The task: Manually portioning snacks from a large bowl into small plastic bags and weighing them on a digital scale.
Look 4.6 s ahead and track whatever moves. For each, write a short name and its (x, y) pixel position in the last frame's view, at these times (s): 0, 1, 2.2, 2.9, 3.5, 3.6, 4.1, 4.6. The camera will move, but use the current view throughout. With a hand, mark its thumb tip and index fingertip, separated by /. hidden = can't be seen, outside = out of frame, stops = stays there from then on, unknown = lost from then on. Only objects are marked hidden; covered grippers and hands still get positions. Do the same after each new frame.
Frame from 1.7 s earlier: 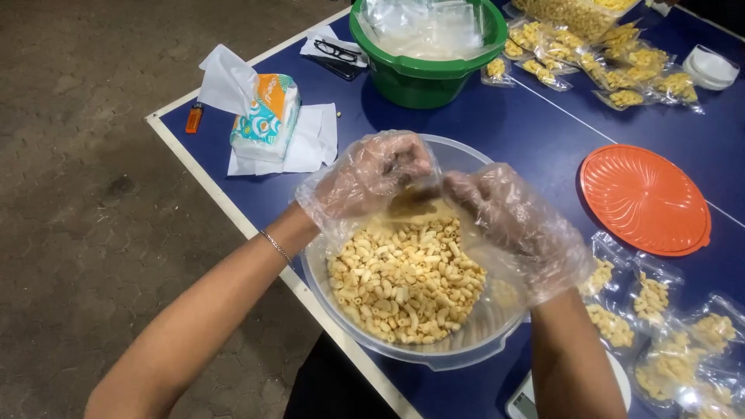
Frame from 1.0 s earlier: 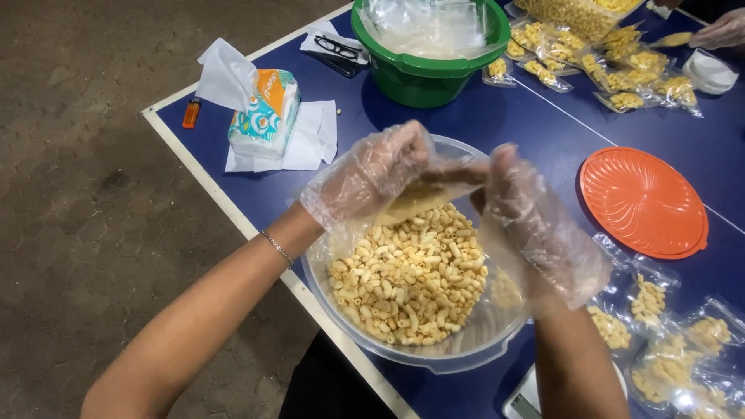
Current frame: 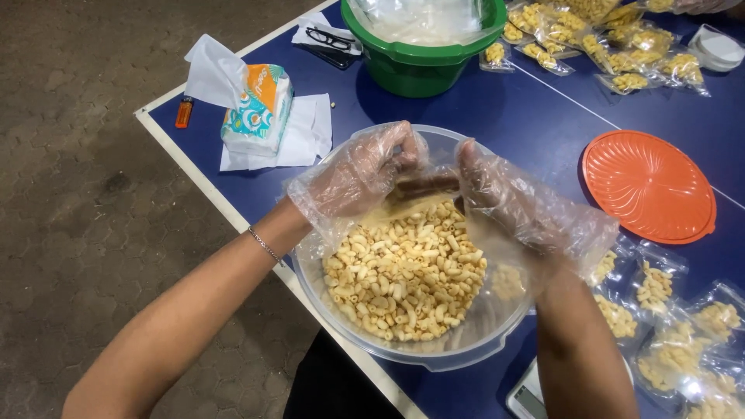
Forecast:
small clear zip bag of snacks: (411, 184) (411, 184) (398, 172) (673, 371) outside (635, 412) (602, 369) (597, 372)
left hand: (406, 131)/(406, 170) (408, 167)/(430, 172) (397, 119)/(399, 135) (659, 370)/(676, 302) (580, 377)/(572, 355) (562, 370)/(553, 357) (539, 358)/(539, 353) (535, 352)/(537, 350)
right hand: (488, 204)/(468, 166) (461, 147)/(409, 205) (459, 133)/(466, 118) outside/(733, 291) (742, 417)/(722, 416) (703, 396)/(677, 400) (655, 358)/(639, 356) (720, 416)/(706, 406)

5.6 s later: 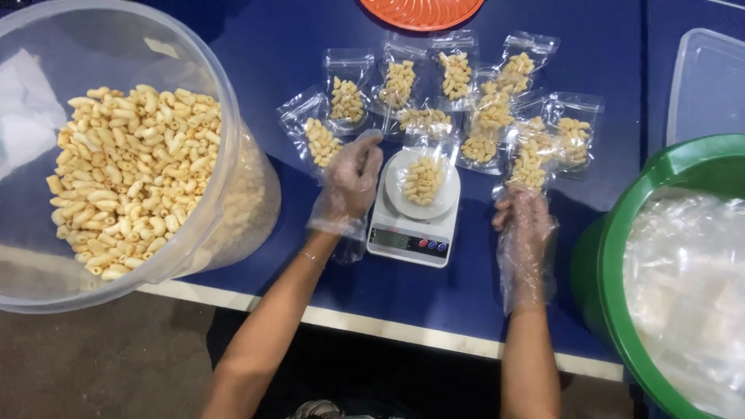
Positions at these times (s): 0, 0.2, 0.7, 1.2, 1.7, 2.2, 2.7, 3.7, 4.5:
small clear zip bag of snacks: (424, 178) (424, 178) (421, 174) (430, 181) (459, 171) (479, 131) (483, 128) (495, 126) (492, 128)
left hand: (378, 148)/(384, 137) (400, 128)/(400, 124) (413, 117)/(409, 129) (425, 136)/(428, 138) (453, 148)/(450, 147) (468, 104)/(468, 78) (472, 110)/(477, 83) (469, 98)/(478, 92) (473, 94)/(480, 84)
right hand: (522, 191)/(511, 187) (525, 188)/(514, 185) (520, 188)/(508, 184) (520, 188)/(505, 185) (501, 191)/(512, 154) (527, 119)/(533, 116) (534, 116)/(548, 132) (523, 121)/(533, 129) (518, 121)/(535, 130)

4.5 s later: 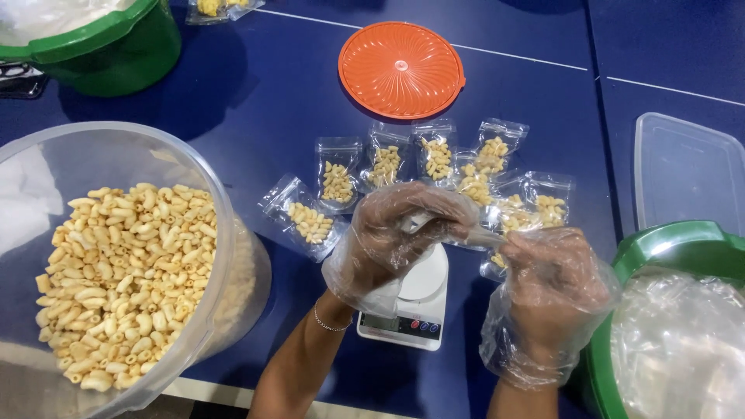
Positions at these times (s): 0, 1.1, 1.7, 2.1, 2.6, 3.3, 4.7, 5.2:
small clear zip bag of snacks: (480, 236) (485, 240) (492, 247) (501, 254) (495, 265) (506, 257) (342, 183) (342, 183)
left hand: (460, 225)/(466, 216) (464, 228)/(479, 218) (469, 230)/(489, 226) (511, 289)/(518, 240) (497, 258)/(508, 243) (506, 244)/(519, 229) (338, 210)/(339, 213) (317, 196)/(324, 196)
right hand: (503, 232)/(519, 238) (502, 242)/(517, 250) (520, 245)/(526, 241) (626, 296)/(577, 248) (552, 227)/(547, 231) (572, 235)/(549, 239) (685, 273)/(689, 238) unknown

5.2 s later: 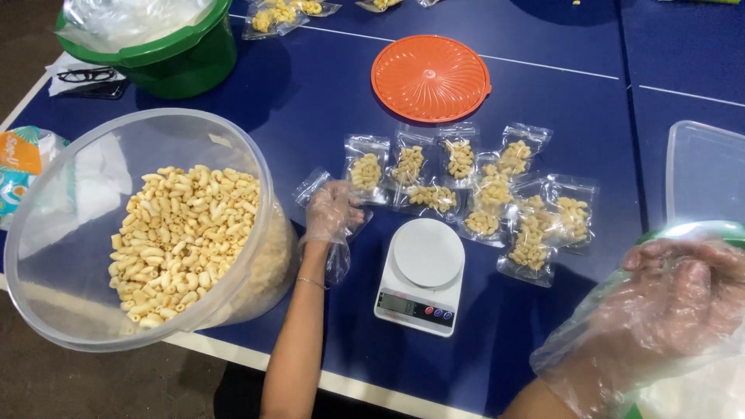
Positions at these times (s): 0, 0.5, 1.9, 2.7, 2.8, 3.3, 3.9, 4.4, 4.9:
small clear zip bag: hidden hidden (660, 331) (470, 290) (317, 294) outside (65, 161) (82, 165) (98, 169)
left hand: (345, 188)/(351, 188) (384, 241)/(381, 221) (371, 306)/(375, 293) outside/(322, 381) outside/(216, 279) (24, 230)/outside (64, 139)/(117, 115) (149, 187)/(78, 114) (122, 200)/(111, 132)

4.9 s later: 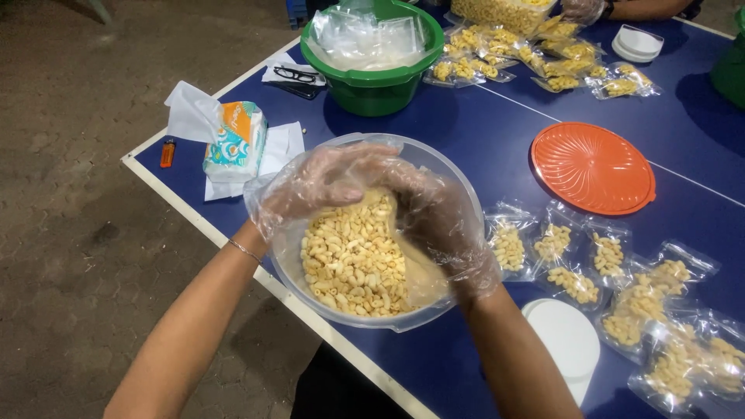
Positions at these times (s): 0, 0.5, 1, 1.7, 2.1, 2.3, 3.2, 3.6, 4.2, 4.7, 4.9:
small clear zip bag: (375, 180) (377, 202) (358, 163) (365, 186) (371, 175) (372, 184) (368, 188) (371, 196) stops
handful of yellow macaroni snacks: hidden hidden hidden (416, 260) (420, 158) (419, 161) (399, 164) (407, 167) (404, 167) (398, 157) (385, 165)
left hand: (382, 209)/(392, 156) (376, 210)/(403, 173) (385, 179)/(375, 139) (388, 211)/(389, 156) (378, 185)/(384, 167) (382, 204)/(372, 150) (390, 208)/(373, 175) (386, 209)/(375, 182) (388, 213)/(380, 177) (390, 211)/(384, 169) (392, 216)/(389, 171)
right hand: (404, 181)/(399, 175) (379, 201)/(380, 210) (427, 175)/(402, 168) (408, 263)/(409, 260) (408, 174)/(394, 163) (411, 166)/(404, 162) (390, 172)/(383, 144) (397, 174)/(387, 149) (403, 187)/(390, 141) (404, 171)/(387, 143) (405, 169)/(384, 144)

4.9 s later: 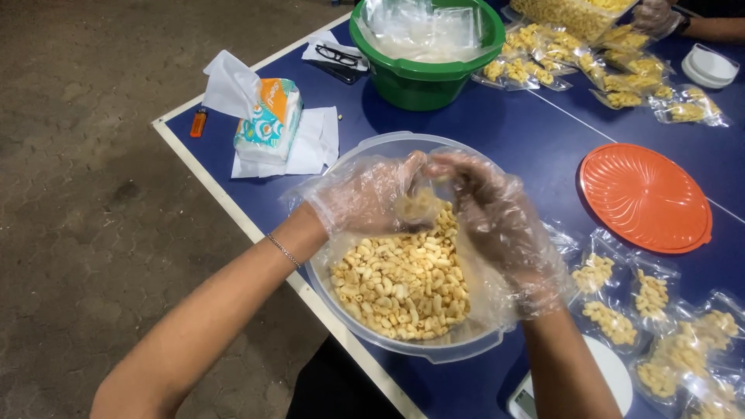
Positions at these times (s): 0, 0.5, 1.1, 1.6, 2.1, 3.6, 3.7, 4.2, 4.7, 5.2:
small clear zip bag: (417, 201) (418, 204) (418, 201) (416, 199) (416, 206) (423, 207) (423, 207) (421, 198) (418, 186) (405, 180)
left hand: (437, 229)/(440, 179) (433, 231)/(430, 179) (432, 230)/(448, 166) (440, 225)/(441, 155) (432, 251)/(445, 187) (442, 229)/(430, 195) (442, 236)/(434, 192) (454, 230)/(456, 189) (447, 224)/(437, 176) (447, 230)/(432, 124)
right hand: (462, 180)/(443, 151) (462, 223)/(459, 146) (510, 182)/(481, 143) (460, 201)/(448, 159) (446, 190)/(433, 150) (457, 197)/(453, 168) (465, 203)/(432, 192) (461, 185)/(443, 137) (473, 172)/(462, 145) (437, 278)/(430, 275)

